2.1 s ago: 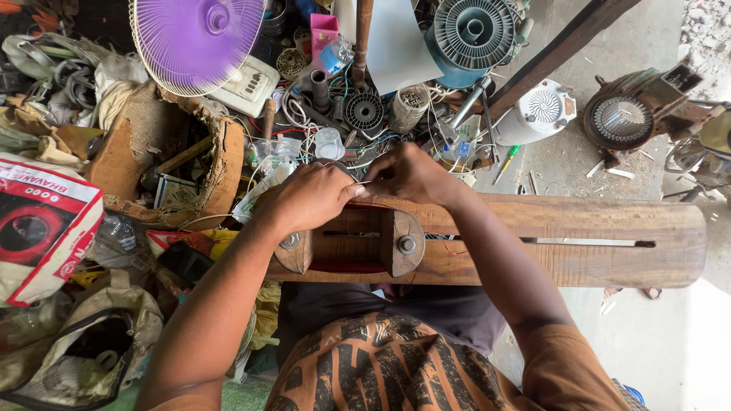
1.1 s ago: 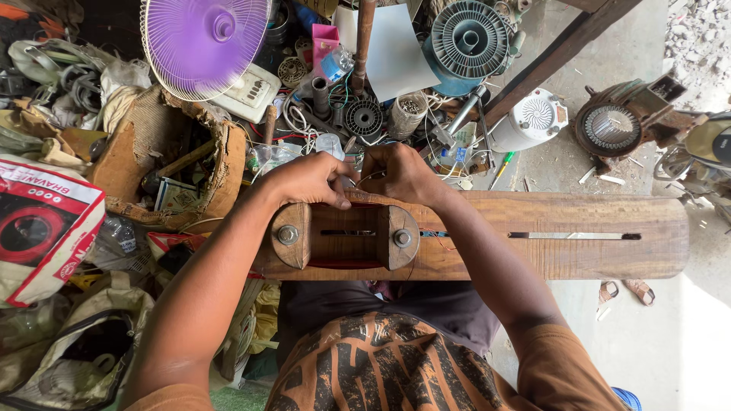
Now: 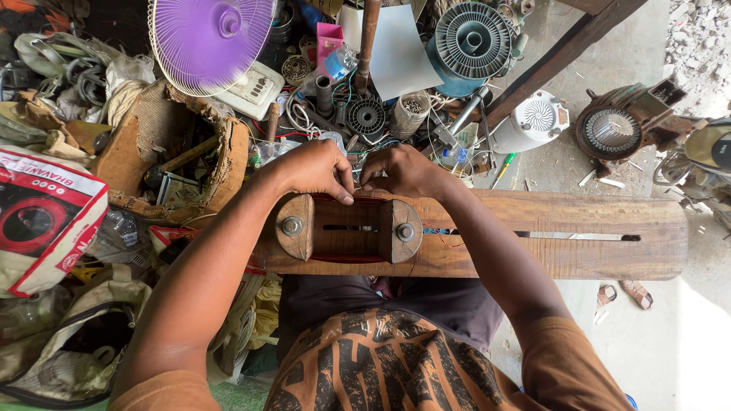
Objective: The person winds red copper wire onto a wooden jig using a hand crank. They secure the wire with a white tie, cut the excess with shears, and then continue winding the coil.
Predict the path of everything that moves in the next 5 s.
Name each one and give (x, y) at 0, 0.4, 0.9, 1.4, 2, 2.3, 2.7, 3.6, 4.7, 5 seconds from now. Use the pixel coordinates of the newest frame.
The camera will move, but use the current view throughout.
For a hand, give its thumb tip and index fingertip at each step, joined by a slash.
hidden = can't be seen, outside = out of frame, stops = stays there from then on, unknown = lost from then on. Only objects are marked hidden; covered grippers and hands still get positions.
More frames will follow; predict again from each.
wooden winding jig with red wire coil: (450, 233) (451, 230) (451, 226) (452, 224) (454, 218) (454, 220) stops
white tie string: (358, 188) (353, 185) (354, 179) (355, 178) (354, 172) (355, 175) (356, 175) (356, 176) (354, 177) (347, 182)
left hand: (345, 205)/(348, 192) (336, 200)/(345, 187) (339, 198)/(345, 185) (343, 194)/(350, 185) (344, 187)/(345, 162) (345, 184)/(352, 144) (347, 185)/(364, 137) (343, 190)/(356, 137) (345, 187)/(355, 147) (326, 193)/(356, 151)
right hand: (367, 187)/(364, 184) (363, 184)/(358, 181) (363, 177)/(358, 173) (365, 178)/(358, 175) (368, 168)/(362, 165) (365, 174)/(359, 170) (365, 176)/(357, 173) (365, 175)/(358, 172) (363, 178)/(357, 175) (357, 183)/(351, 180)

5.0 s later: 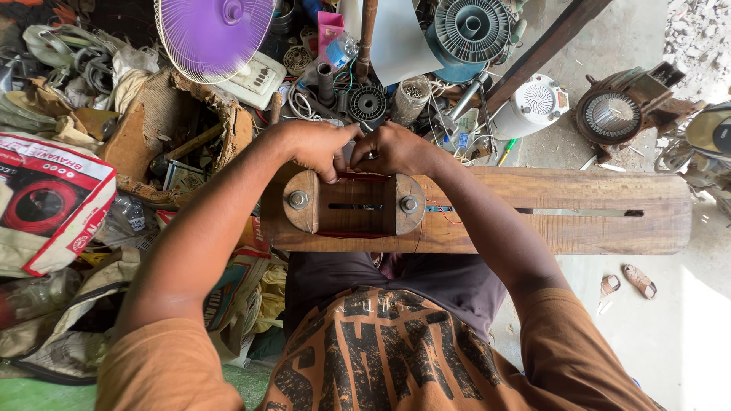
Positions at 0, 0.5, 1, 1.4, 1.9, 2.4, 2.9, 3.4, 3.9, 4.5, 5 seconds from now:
white tie string: (349, 169) (341, 181) (348, 182) (355, 169) (359, 159) (357, 157) (359, 164) (360, 164) (356, 163) stops
left hand: (329, 181)/(358, 139) (329, 180)/(359, 128) (338, 183)/(358, 137) (357, 187)/(369, 139) (355, 175)/(355, 153) (359, 165)/(357, 146) (358, 164)/(353, 143) (353, 164)/(349, 153) (353, 167)/(354, 157) (350, 169)/(350, 157) (351, 159)/(349, 151)
right hand: (359, 169)/(353, 166) (356, 186)/(342, 182) (357, 188)/(350, 182) (357, 173)/(352, 167) (373, 163)/(368, 158) (363, 173)/(368, 151) (367, 165)/(367, 160) (364, 162)/(361, 166) (362, 158)/(362, 155) stops

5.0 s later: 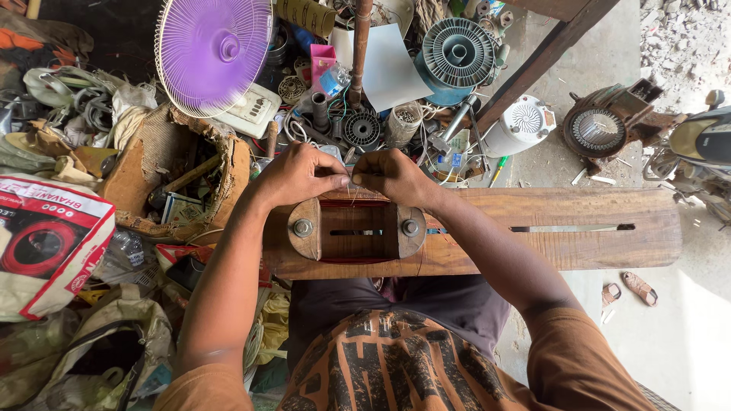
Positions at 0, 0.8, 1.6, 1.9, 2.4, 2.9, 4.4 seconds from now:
white tie string: (349, 185) (358, 204) (360, 216) (359, 224) (355, 224) stops
left hand: (347, 183)/(346, 175) (349, 168)/(355, 173) (361, 179)/(360, 186) (357, 204)/(357, 212) (353, 184)/(347, 191) (332, 235)/(330, 234) (341, 225)/(346, 225)
right hand: (356, 182)/(356, 180) (373, 233)/(371, 224) (372, 257)/(362, 252) (368, 262)/(351, 254) (369, 267)/(351, 260) (361, 273)/(350, 265) (359, 267)/(349, 261)

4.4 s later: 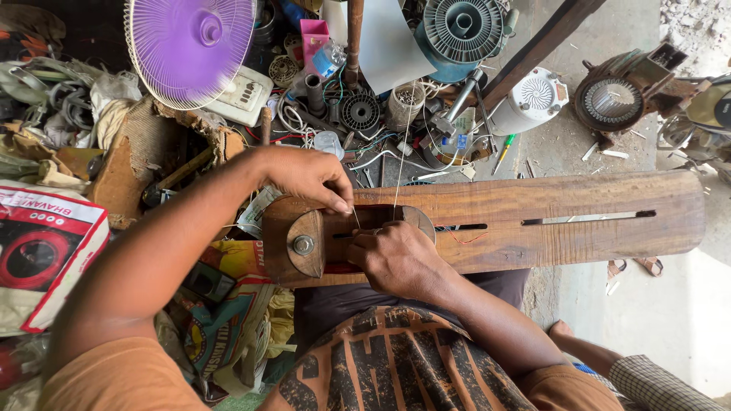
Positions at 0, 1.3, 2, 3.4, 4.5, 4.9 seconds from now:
left hand: (344, 216)/(349, 215) (356, 215)/(364, 210) (356, 200)/(362, 197) (350, 206)/(361, 211) (348, 218)/(359, 211) (345, 224)/(358, 209)

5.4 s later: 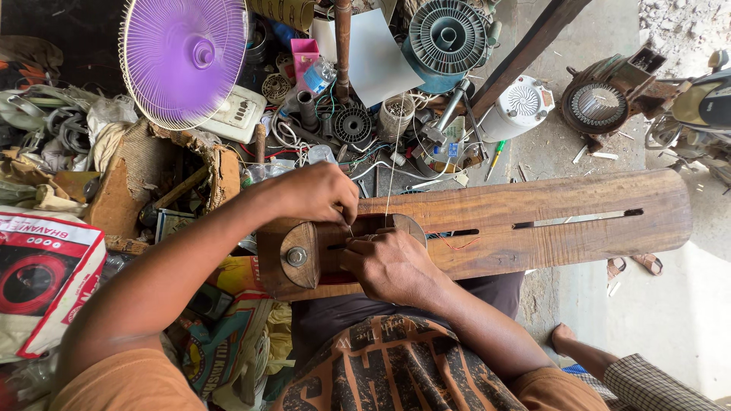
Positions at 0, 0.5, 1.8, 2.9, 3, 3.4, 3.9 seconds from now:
wooden winding jig with red wire coil: (455, 234) (454, 235) (448, 232) (406, 238) (397, 241) (379, 253) (398, 247)
white tie string: (351, 229) (349, 224) (334, 211) (292, 207) (268, 208) (226, 224) (270, 211)
left hand: (344, 229)/(348, 222) (346, 203)/(346, 204) (321, 226)/(321, 212) (260, 223)/(257, 212) (229, 223)/(224, 215) (182, 242)/(184, 235) (227, 237)/(223, 231)
right hand: (358, 265)/(347, 257) (356, 269)/(341, 262) (379, 173)/(380, 157) (602, 275)/(608, 269) (582, 290)/(589, 285) (476, 301)/(472, 294) (475, 286)/(472, 283)

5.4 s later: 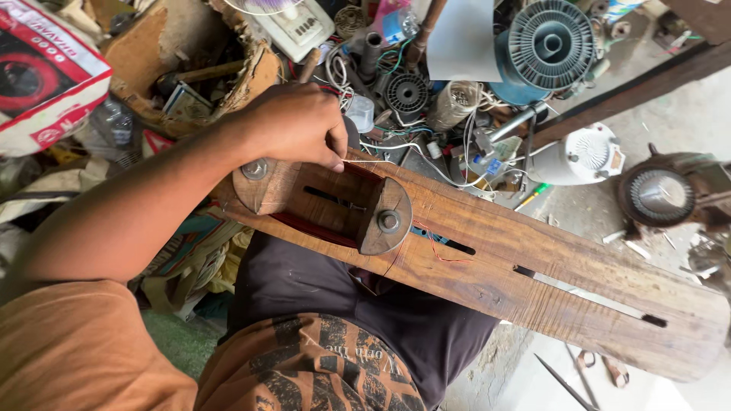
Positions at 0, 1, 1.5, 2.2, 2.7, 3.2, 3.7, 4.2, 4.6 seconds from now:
wooden winding jig with red wire coil: (440, 242) (455, 254) (450, 255) (450, 256) (450, 256) (450, 256) (436, 275) (418, 300) (418, 310)
white tie string: (365, 161) (395, 161) (390, 151) (398, 129) (377, 140) (386, 156) (355, 196) (352, 247) (335, 249)
large metal shears: (577, 390) (476, 210) (425, 187) (405, 189) (499, 243) (503, 285) stops
left hand: (336, 170)/(337, 155) (383, 160)/(378, 152) (380, 161)/(380, 161) (393, 148)/(391, 149) (363, 138)/(362, 139) (365, 157)/(367, 151) (318, 155)/(325, 138) (309, 239)/(318, 239) (305, 252)/(322, 251)
right hand: (532, 383)/(543, 361) (483, 255)/(473, 204) (443, 231)/(422, 177) (457, 225)/(427, 205) (498, 300)/(522, 252) (415, 201)/(427, 156) (376, 203)/(369, 192) (362, 251)/(358, 238) (355, 258)/(355, 248)

